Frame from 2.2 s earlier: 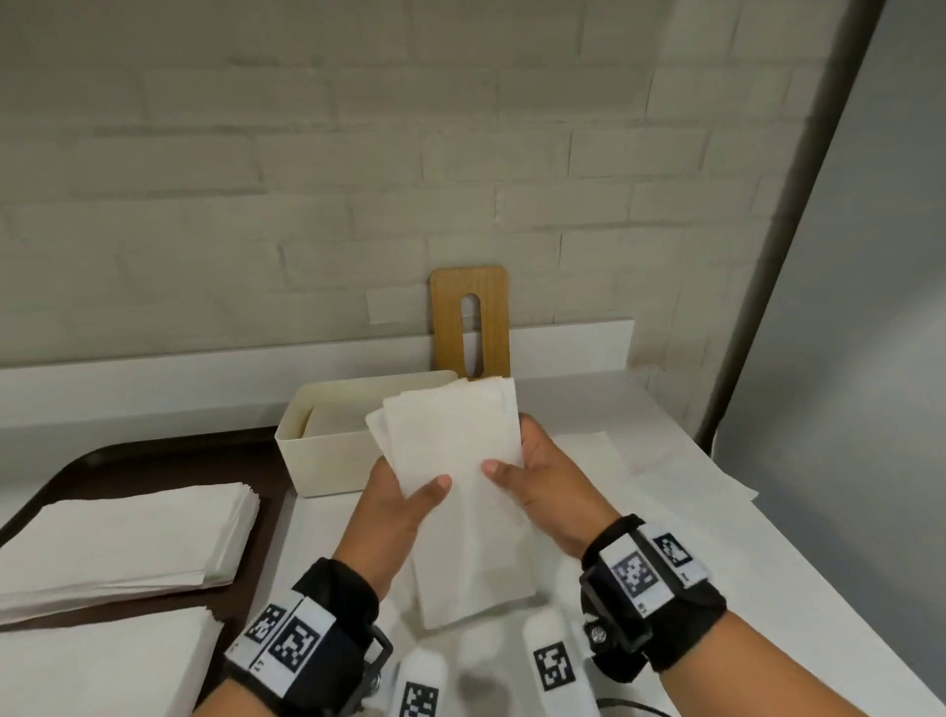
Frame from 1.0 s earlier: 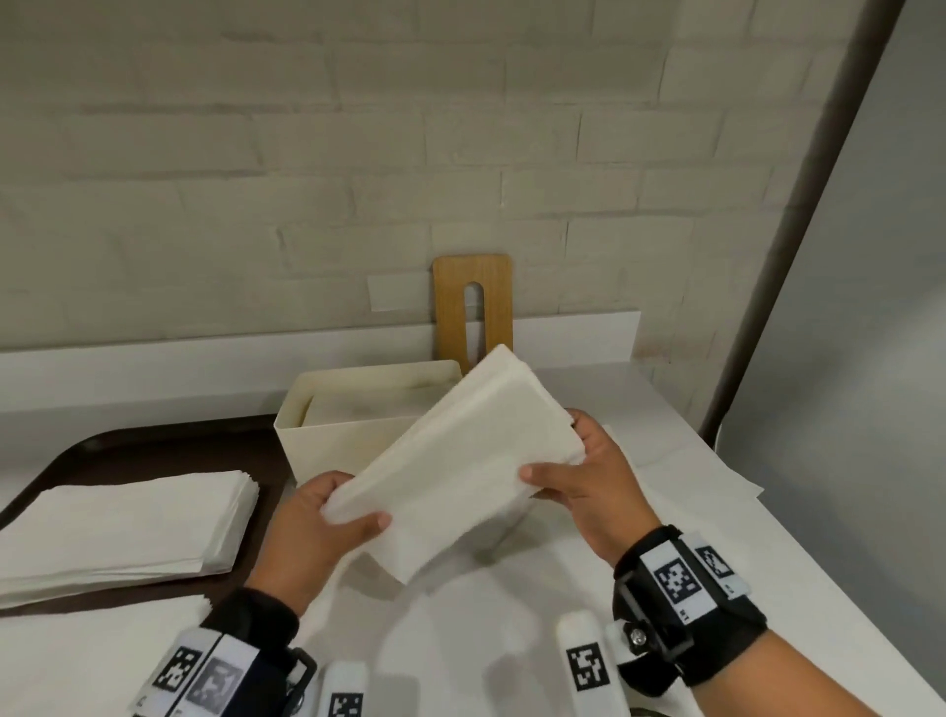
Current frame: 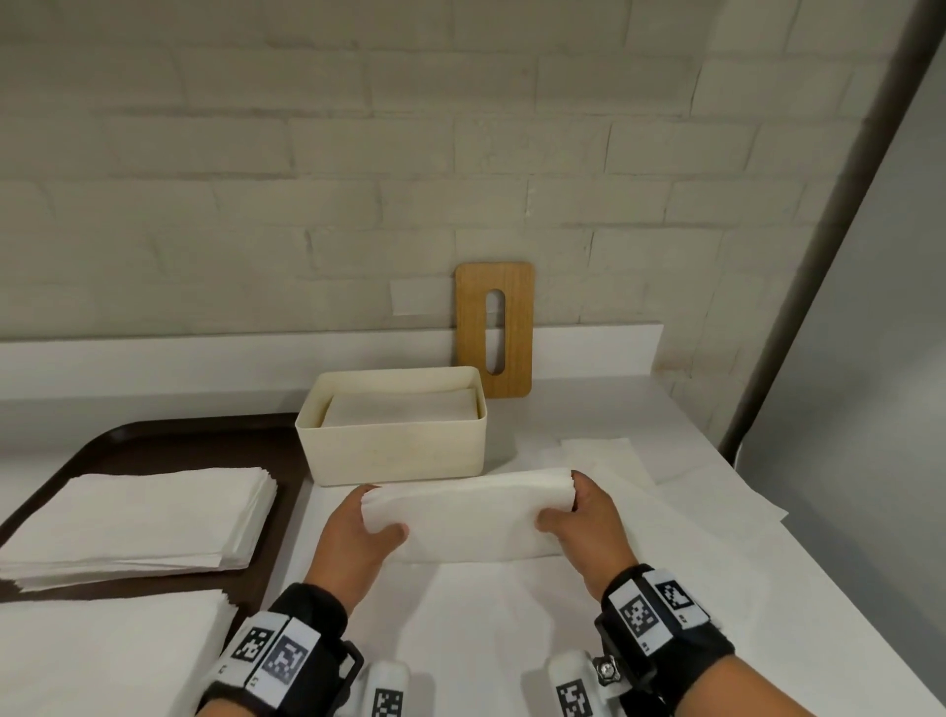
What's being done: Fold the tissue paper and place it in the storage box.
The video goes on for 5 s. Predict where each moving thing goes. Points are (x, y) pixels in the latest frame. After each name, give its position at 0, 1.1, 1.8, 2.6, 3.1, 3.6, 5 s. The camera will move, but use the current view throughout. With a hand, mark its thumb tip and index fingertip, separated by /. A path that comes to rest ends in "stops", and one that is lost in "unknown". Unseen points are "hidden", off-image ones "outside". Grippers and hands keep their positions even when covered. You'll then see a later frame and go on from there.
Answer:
white tissue stack: (469, 517) (456, 495) (462, 491) (452, 500) (403, 382) (403, 406) (402, 413)
left hand: (405, 524)/(401, 494) (450, 513)/(428, 466) (371, 512)/(366, 492) (374, 499)/(372, 462) (334, 372)/(336, 363) (348, 423)/(345, 403) (545, 480)/(529, 461)
right hand: (538, 520)/(539, 488) (452, 517)/(487, 460) (527, 510)/(531, 465) (528, 508)/(521, 480) (460, 373)/(477, 359) (471, 395)/(464, 373) (673, 486)/(668, 474)

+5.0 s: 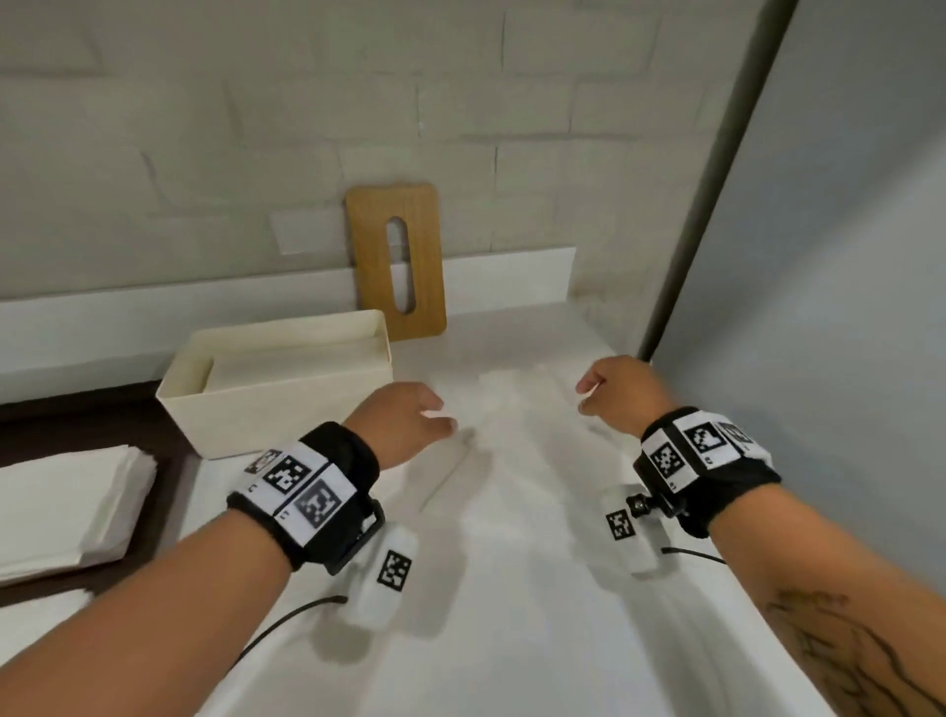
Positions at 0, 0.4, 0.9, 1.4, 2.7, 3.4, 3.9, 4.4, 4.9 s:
white tissue sheets: (540, 451) (540, 451) (506, 448) (500, 435) (443, 448) (476, 445) (467, 472) (478, 457) (499, 402)
left hand: (455, 415)/(440, 398) (482, 507)/(447, 455) (425, 471)/(427, 464) (416, 417)/(424, 411) (435, 347)/(453, 341) (477, 422)/(488, 403) (455, 393)/(456, 385) (463, 447)/(471, 422) (418, 448)/(418, 442)
right hand: (584, 405)/(580, 395) (572, 497)/(588, 443) (543, 421)/(540, 423) (541, 395)/(526, 405) (443, 407)/(449, 394) (515, 357)/(501, 367) (500, 371)/(510, 327) (512, 378)/(522, 349) (569, 319)/(568, 340)

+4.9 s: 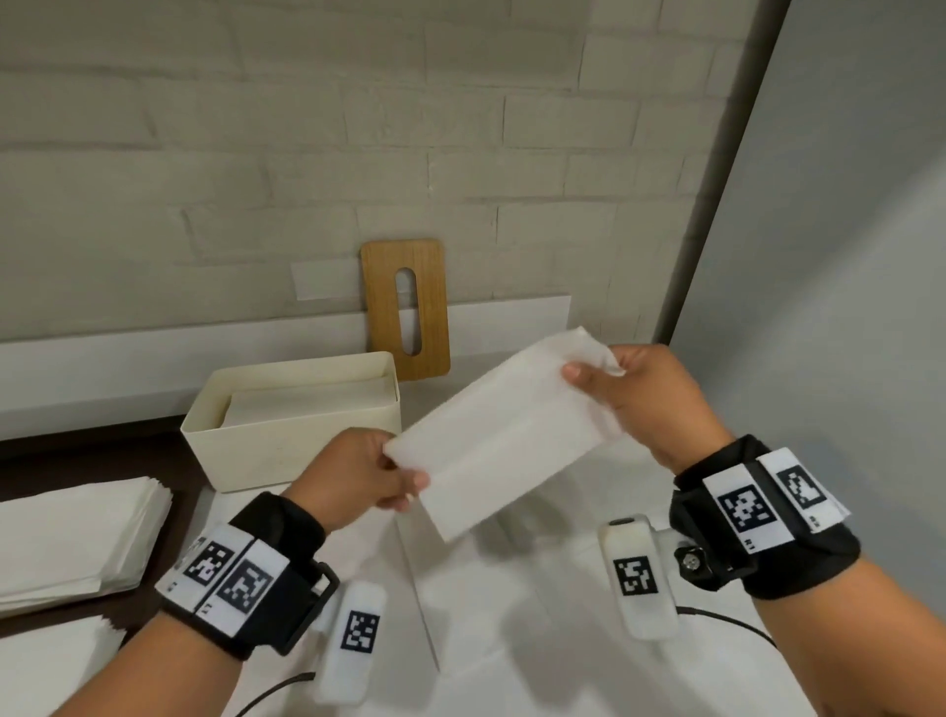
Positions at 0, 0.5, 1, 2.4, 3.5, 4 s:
white tissue sheets: (503, 432) (460, 549) (471, 575) (442, 556) (424, 559) (422, 595)
white tissue sheet: (633, 470) (633, 470) (633, 470) (546, 415) (515, 409) (438, 512)
left hand: (425, 482)/(425, 476) (414, 520)/(415, 543) (428, 525)/(422, 531) (424, 545)/(439, 527) (385, 539)/(385, 466) (380, 482)/(414, 498)
right hand: (564, 363)/(563, 382) (493, 564)/(467, 552) (464, 594)/(472, 567) (548, 408)/(545, 409) (524, 390)/(510, 386) (461, 459)/(480, 502)

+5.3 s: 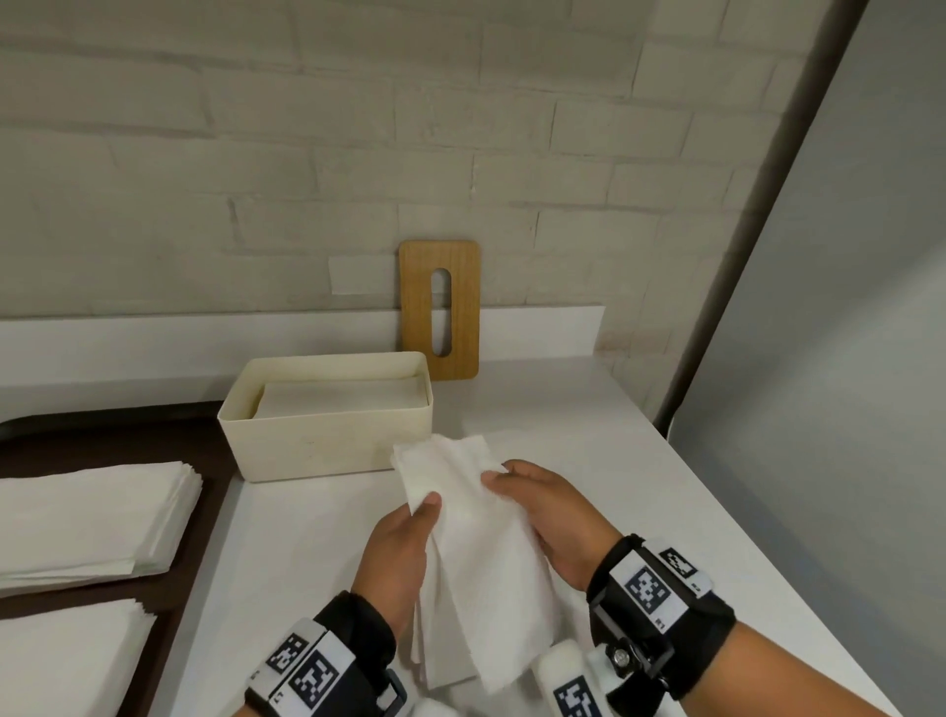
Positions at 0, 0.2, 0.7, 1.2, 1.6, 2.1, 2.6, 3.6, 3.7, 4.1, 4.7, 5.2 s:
white tissue sheets: (451, 606) (435, 592) (444, 559) (430, 576) (432, 612) (444, 519) (463, 499) (467, 502) (467, 516) (463, 526) (461, 492) (445, 454)
white tissue sheet: hidden hidden (507, 474) (500, 481) (465, 514) hidden hidden hidden hidden hidden hidden hidden
left hand: (437, 495)/(465, 501) (416, 484)/(441, 490) (429, 523)/(431, 500) (411, 542)/(366, 471) (383, 482)/(422, 489) (443, 514)/(384, 440) (466, 538)/(434, 457) (390, 517)/(390, 471) (386, 535)/(390, 491) (381, 528)/(378, 488) (431, 472)/(411, 418) (419, 457)/(419, 411)
right hand: (481, 481)/(481, 492) (494, 494)/(517, 497) (500, 472)/(530, 458) (518, 503)/(545, 484) (475, 510)/(462, 488) (439, 499)/(436, 448) (471, 461)/(483, 428) (547, 514)/(547, 469) (550, 535)/(545, 488) (550, 532)/(541, 483) (468, 480)/(468, 455) (453, 457)/(468, 405)

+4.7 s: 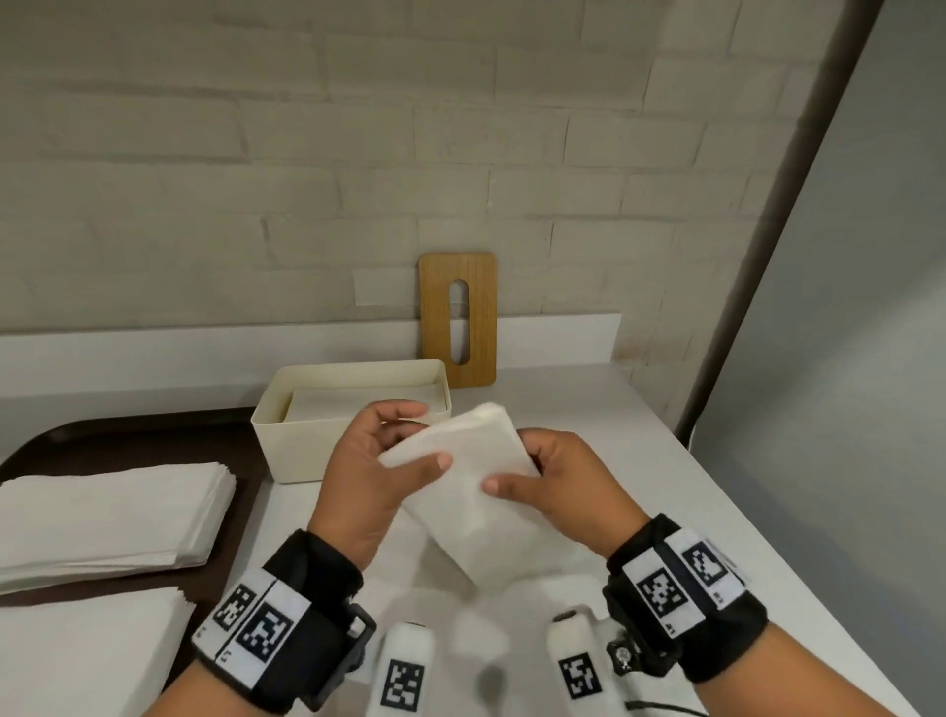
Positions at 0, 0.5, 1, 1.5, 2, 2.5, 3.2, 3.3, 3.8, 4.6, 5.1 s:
white tissue sheets: (476, 491) (460, 454) (488, 449) (472, 513) (466, 510) (467, 491) (454, 472) (455, 462) (470, 469) (447, 474) (408, 404)
left hand: (448, 471)/(429, 419) (437, 457)/(436, 413) (462, 518)/(449, 464) (407, 520)/(407, 484) (405, 514)/(404, 492) (455, 448)/(437, 412) (470, 453)/(457, 402) (466, 439)/(450, 401) (434, 498)/(438, 456) (376, 483)/(367, 463) (332, 397)/(298, 361)
right hand: (483, 480)/(483, 456) (469, 458)/(482, 406) (492, 441)/(503, 399) (545, 537)/(535, 499) (525, 524)/(527, 492) (475, 471)/(472, 445) (444, 456)/(454, 407) (461, 440)/(461, 404) (487, 507)/(475, 465) (539, 490)/(544, 462) (482, 402)/(499, 377)

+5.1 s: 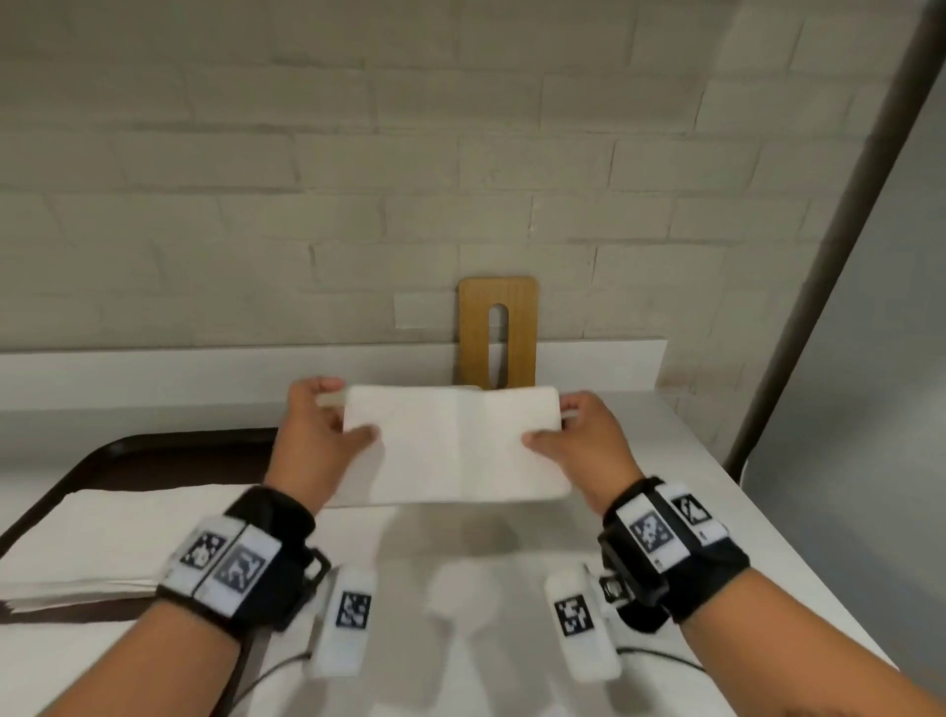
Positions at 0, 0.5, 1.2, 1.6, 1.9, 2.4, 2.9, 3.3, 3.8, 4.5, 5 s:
white tissue sheets: (452, 444) (395, 400) (392, 411) (386, 413) (370, 450) stops
thick white tissue stack: (52, 662) (52, 662) (52, 662) (52, 662) (52, 662) outside (57, 689) (283, 512) (463, 561) (463, 543) (464, 492)
left hand: (373, 426)/(342, 389) (331, 408)/(345, 400) (388, 440)/(391, 432) (343, 434)/(340, 432) (231, 430)/(215, 418) (8, 713)/outside outside (193, 532)/(219, 478) (382, 581)/(386, 514) (425, 544)/(430, 494) (454, 523)/(445, 446)
right hand: (524, 437)/(542, 411) (465, 403)/(467, 398) (399, 435)/(403, 435) (444, 429)/(448, 423) (348, 462)/(353, 452) outside/(180, 637) (157, 702)/(187, 625) (341, 571)/(335, 526) (544, 580)/(538, 526) (499, 574)/(518, 442) (471, 486)/(487, 431)

